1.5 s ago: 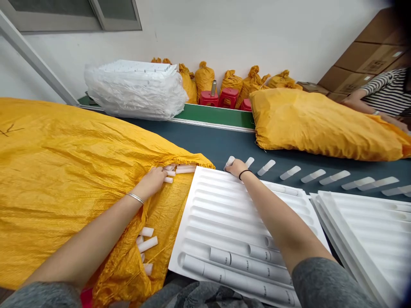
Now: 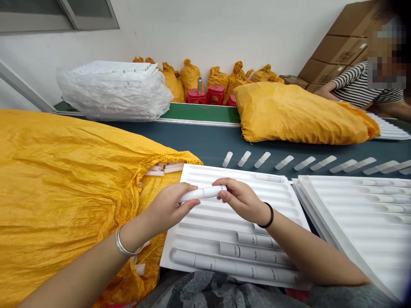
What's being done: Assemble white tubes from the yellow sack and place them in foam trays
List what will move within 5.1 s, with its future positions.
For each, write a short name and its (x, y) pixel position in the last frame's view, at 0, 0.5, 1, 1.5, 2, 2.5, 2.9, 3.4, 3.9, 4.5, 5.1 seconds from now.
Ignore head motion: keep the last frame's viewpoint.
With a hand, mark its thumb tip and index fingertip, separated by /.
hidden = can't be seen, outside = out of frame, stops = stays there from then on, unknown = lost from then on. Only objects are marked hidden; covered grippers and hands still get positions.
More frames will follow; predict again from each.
white tube: (200, 193) (182, 185) (215, 155) (222, 157) stops
white tube: hidden hidden (158, 172) (177, 175) (178, 174) (174, 179) (182, 185) (184, 183) (210, 154) (216, 156) (216, 156)
white tube: hidden hidden hidden hidden hidden hidden hidden hidden (159, 165) (173, 171) (183, 186)
white printed tube cap: (214, 192) (204, 200) hidden hidden hidden hidden hidden hidden hidden hidden hidden
white printed tube cap: (183, 258) (183, 258) (183, 258) (183, 258) (180, 257) (207, 178) (204, 185) (199, 185) hidden hidden hidden
white printed tube cap: (205, 263) (205, 263) (205, 263) (205, 263) (205, 263) (205, 263) (205, 263) (205, 263) (205, 263) (201, 258) (213, 191)
left hand: (198, 201)/(198, 192) (194, 208)/(197, 187) (155, 173)/(158, 173) (176, 177)/(178, 172) (181, 179)/(172, 167) (178, 183)/(169, 178) (186, 192)/(183, 186) (189, 197)/(186, 187) (163, 170)/(165, 165) (174, 173)/(179, 165) (181, 189)/(174, 182)
right hand: (220, 193)/(213, 188) (209, 206)/(201, 194) (214, 160)/(215, 158) (194, 249)/(197, 239) (189, 266)/(190, 257) (214, 186)/(208, 173) (212, 192)/(204, 181) (205, 194)/(198, 176) (209, 159)/(210, 156) (197, 265)/(203, 254) (213, 195)/(205, 183)

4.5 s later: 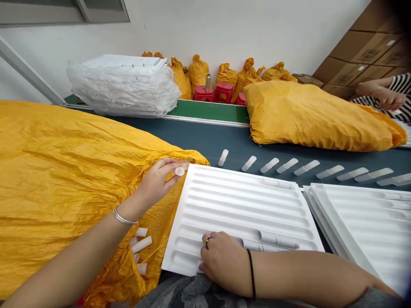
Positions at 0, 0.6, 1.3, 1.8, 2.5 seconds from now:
white tube: (179, 171) (189, 189) (193, 198) (192, 202) (208, 168)
white printed tube cap: (204, 264) (224, 200) (210, 198) (202, 199) hidden
left hand: (180, 173)/(185, 165) (188, 193)/(180, 184) (196, 205)/(192, 199) (192, 206)/(188, 201) (185, 183)/(183, 172)
right hand: (199, 270)/(206, 259) (221, 200)/(213, 187) (215, 200)/(207, 189) (207, 206)/(199, 194) (205, 175)/(199, 175)

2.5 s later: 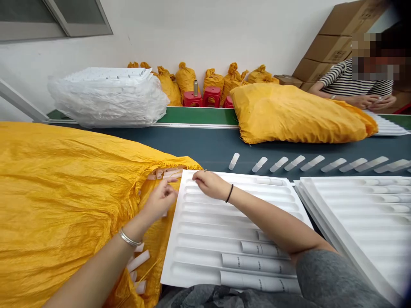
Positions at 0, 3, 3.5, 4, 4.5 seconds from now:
white tube: (200, 174) (276, 167) stops
white printed tube cap: hidden (269, 236) (292, 235) (273, 236) (272, 238)
left hand: (178, 192)/(176, 180) (175, 252)/(168, 240) (159, 184)/(157, 181) (238, 246)/(239, 223) (256, 254)/(252, 228)
right hand: (199, 181)/(192, 182) (306, 242)/(296, 232) (301, 240)/(293, 236) (280, 244)/(272, 230) (287, 249)/(275, 236)

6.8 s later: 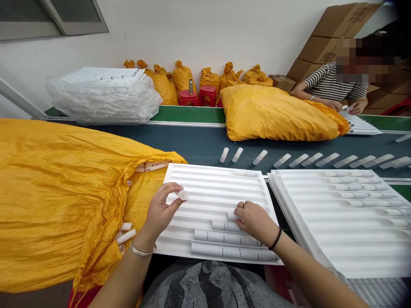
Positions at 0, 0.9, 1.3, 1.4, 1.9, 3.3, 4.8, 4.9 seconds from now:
white tube: (182, 194) (202, 212) (209, 216) (209, 215) (204, 222) (218, 160) stops
white tube: hidden hidden hidden hidden hidden (170, 207) (188, 212) (186, 205)
white printed tube cap: (234, 216) (234, 216) (226, 214) (225, 214) (216, 218) hidden hidden hidden
white printed tube cap: (220, 225) (220, 225) (220, 225) (220, 225) hidden (218, 225) (201, 209) hidden
left hand: (182, 198)/(182, 190) (204, 210)/(196, 205) (208, 221)/(207, 210) (207, 221)/(208, 211) (209, 228)/(207, 218) (170, 208)/(170, 198) (194, 221)/(195, 197) (182, 212)/(178, 190)
right hand: (240, 215)/(238, 218) (232, 210)/(223, 202) (228, 208)/(219, 204) (226, 207)/(218, 206) (219, 226)/(209, 214) (224, 229)/(223, 229) (201, 217)/(195, 208) (199, 199)/(197, 193)

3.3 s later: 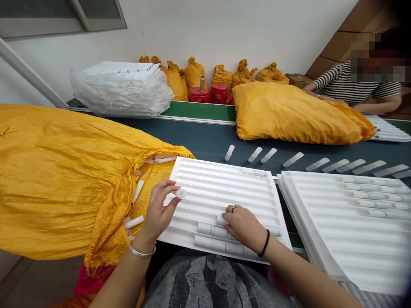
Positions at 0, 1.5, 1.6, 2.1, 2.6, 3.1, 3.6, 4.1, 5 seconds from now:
white tube: (179, 193) (193, 195) (191, 192) (220, 151) (243, 159) stops
white tube: (137, 191) (137, 191) (137, 191) (152, 178) (191, 188) (204, 197) (205, 196) (206, 178) (225, 159)
white tube: hidden hidden hidden (136, 219) (136, 219) (136, 219) (136, 219) (136, 219) (179, 201)
white printed tube cap: (223, 220) (210, 202) hidden hidden hidden hidden hidden hidden hidden
white printed tube cap: (206, 228) (206, 228) (206, 228) (206, 228) (208, 220) (217, 199) (215, 200) hidden hidden
left hand: (177, 197)/(178, 188) (200, 212)/(203, 188) (188, 203)/(186, 181) (154, 184)/(153, 180) (189, 195)/(189, 186) (201, 210)/(206, 196) (200, 212)/(203, 189) (174, 207)/(173, 189) (180, 204)/(180, 194)
right hand: (229, 224)/(228, 224) (207, 209)/(202, 199) (205, 192)/(204, 186) (222, 161)/(226, 161) (210, 223)/(207, 216) (224, 204)/(214, 193) (218, 203)/(209, 195) (210, 181)/(210, 176) (205, 247)/(202, 242)

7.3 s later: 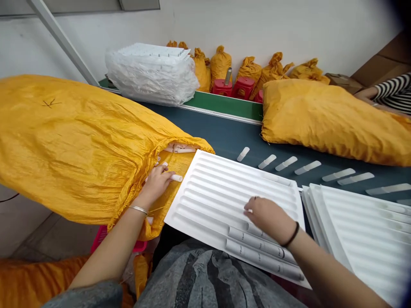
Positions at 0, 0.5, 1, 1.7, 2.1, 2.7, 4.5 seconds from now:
white tube: (175, 177) (200, 186) (213, 201) (226, 156) (230, 152) (238, 154) (238, 154)
white tube: hidden (163, 170) (163, 170) (163, 170) (167, 168) (217, 191) (255, 220)
white printed tube cap: (254, 228) (258, 219) (239, 205) hidden hidden hidden hidden
white printed tube cap: hidden hidden hidden (272, 236) (272, 236) (272, 235) (246, 213)
left hand: (172, 178)/(175, 174) (214, 196)/(204, 176) (224, 211)/(221, 202) (187, 182)/(183, 165) (166, 173)/(165, 170) (211, 195)/(212, 184) unknown
right hand: (248, 207)/(250, 212) (257, 224)/(254, 218) (246, 211)/(237, 198) (231, 166)/(231, 161) (236, 155)/(239, 152) (280, 239)/(274, 237) (258, 217)/(253, 204)

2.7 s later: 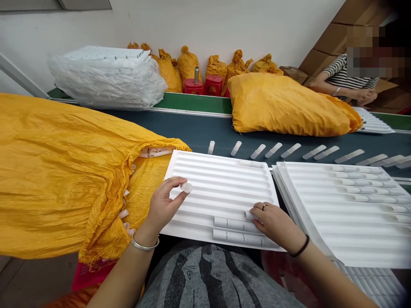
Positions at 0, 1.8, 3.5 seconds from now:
white tube: (186, 187) (229, 205) (234, 204)
white printed tube cap: (251, 216) (225, 202) (233, 201)
right hand: (257, 217)/(253, 217) (235, 202)/(230, 192) (255, 205)/(248, 194)

